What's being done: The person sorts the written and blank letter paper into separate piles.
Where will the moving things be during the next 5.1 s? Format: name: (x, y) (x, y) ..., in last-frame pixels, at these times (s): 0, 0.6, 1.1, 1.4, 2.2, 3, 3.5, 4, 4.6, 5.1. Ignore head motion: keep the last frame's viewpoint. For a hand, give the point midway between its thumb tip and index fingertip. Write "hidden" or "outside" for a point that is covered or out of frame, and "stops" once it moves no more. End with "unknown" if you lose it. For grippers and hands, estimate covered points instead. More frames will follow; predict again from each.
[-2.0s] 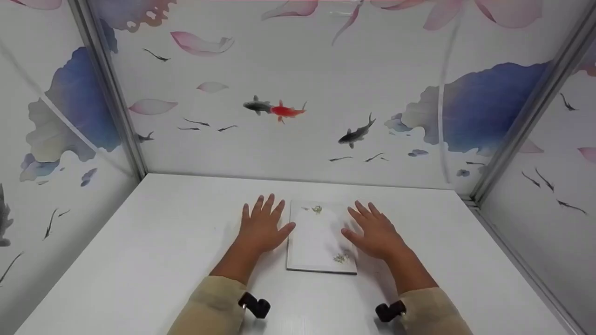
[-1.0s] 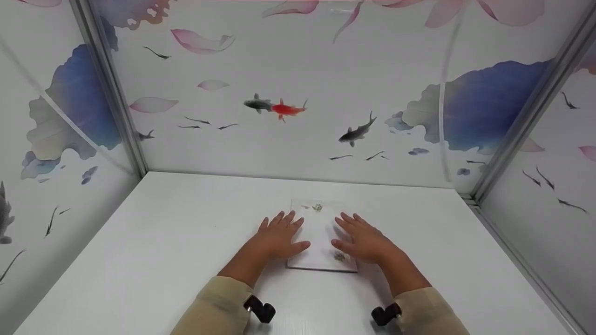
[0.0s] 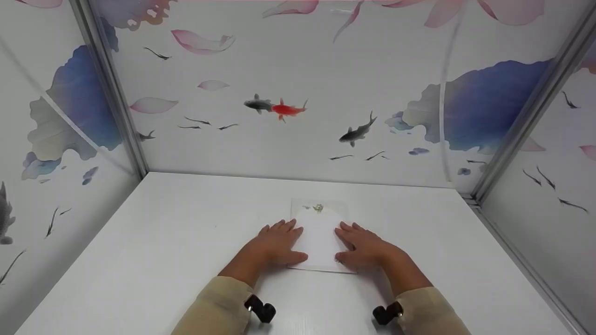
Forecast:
blank white floral letter paper: (321, 234) (322, 235) (321, 233) (321, 232) (321, 233) (322, 231) (328, 231) (346, 231) (385, 239) (403, 243)
left hand: (309, 241) (307, 241) (303, 233) (302, 233) (299, 223) (297, 219) (304, 216) (318, 215) (353, 224) (371, 233)
right hand: (338, 242) (339, 242) (345, 236) (346, 236) (353, 226) (356, 223) (363, 220) (380, 218) (417, 227) (435, 234)

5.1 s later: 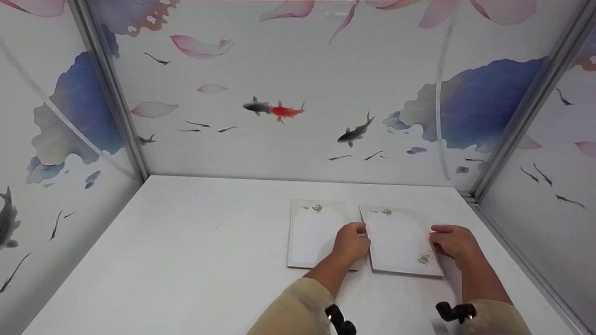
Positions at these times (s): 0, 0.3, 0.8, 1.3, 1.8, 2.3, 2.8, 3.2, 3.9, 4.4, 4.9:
left hand: (370, 232) (372, 236) (366, 226) (325, 206) (293, 202) (295, 210) (306, 228) (308, 241) unknown
right hand: (434, 232) (435, 235) (423, 224) (387, 216) (362, 211) (352, 217) (341, 232) (336, 242) (336, 248) (339, 241) (345, 238)

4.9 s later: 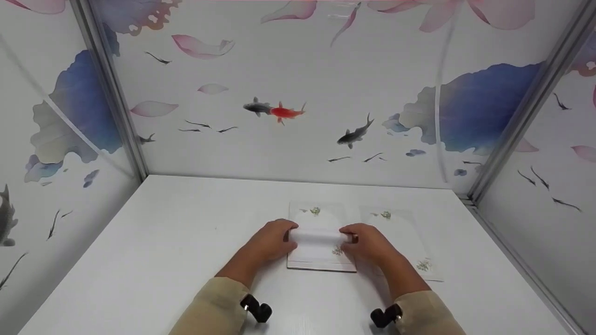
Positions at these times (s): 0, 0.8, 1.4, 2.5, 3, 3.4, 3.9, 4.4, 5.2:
blank white floral letter paper: (320, 234) (320, 234) (321, 236) (322, 233) (331, 230) (354, 233) (386, 239) (397, 242) (399, 244)
left hand: (301, 234) (301, 230) (296, 226) (296, 225) (306, 222) (325, 223) (356, 228) (369, 237) (361, 223)
right hand: (345, 239) (346, 236) (350, 234) (354, 228) (364, 227) (386, 226) (418, 233) (431, 238) (410, 225)

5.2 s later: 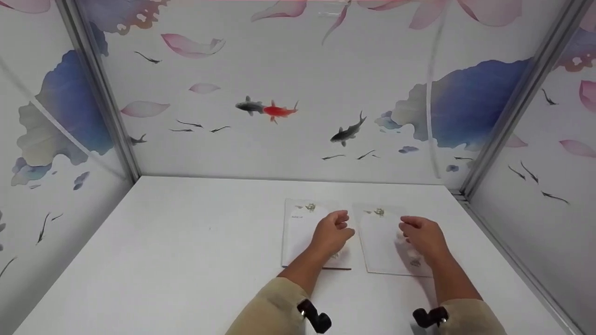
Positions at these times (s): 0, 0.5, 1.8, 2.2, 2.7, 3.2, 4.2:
left hand: (355, 221) (314, 209) (301, 238) (301, 245) (300, 243) (299, 239) (290, 226)
right hand: (403, 222) (366, 213) (334, 239) (334, 250) (335, 248) (336, 243) (344, 231)

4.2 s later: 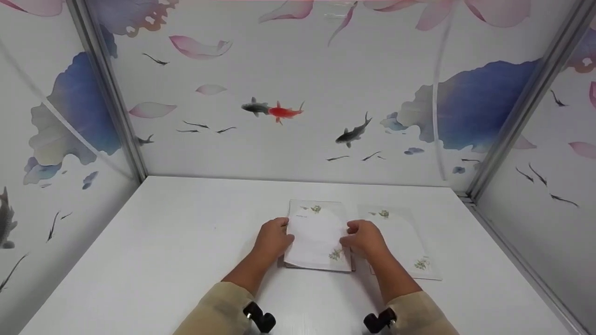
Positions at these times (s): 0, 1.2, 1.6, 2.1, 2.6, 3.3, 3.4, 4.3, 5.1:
written white floral letter paper: (319, 234) (293, 227) (269, 227) (247, 232) (242, 235) stops
left hand: (295, 227) (270, 223) (249, 223) (227, 226) (220, 229) (225, 222) (231, 220) (296, 216) (308, 231)
right hand: (349, 233) (327, 224) (306, 224) (284, 228) (279, 231) (282, 227) (285, 225) (340, 219) (342, 232)

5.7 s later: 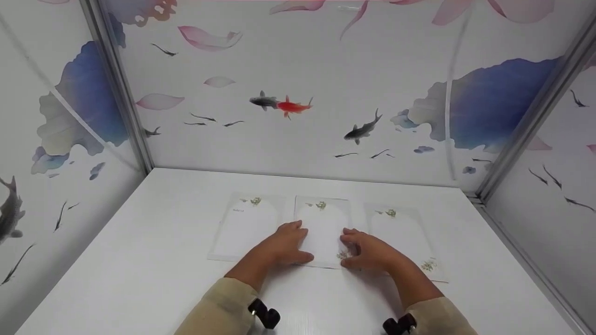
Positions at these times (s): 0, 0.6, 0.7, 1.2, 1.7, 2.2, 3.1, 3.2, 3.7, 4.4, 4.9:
blank white floral letter paper: (324, 232) (325, 231) (324, 231) (325, 232) (326, 233) (326, 234) (347, 228) (356, 229) (391, 237) (406, 244) (405, 243)
left hand: (314, 243) (315, 242) (314, 240) (313, 238) (311, 232) (305, 228) (323, 221) (331, 223) (370, 233) (384, 243) (382, 238)
right hand: (344, 249) (343, 246) (343, 245) (345, 245) (351, 238) (356, 235) (381, 225) (389, 226) (424, 234) (440, 240) (437, 236)

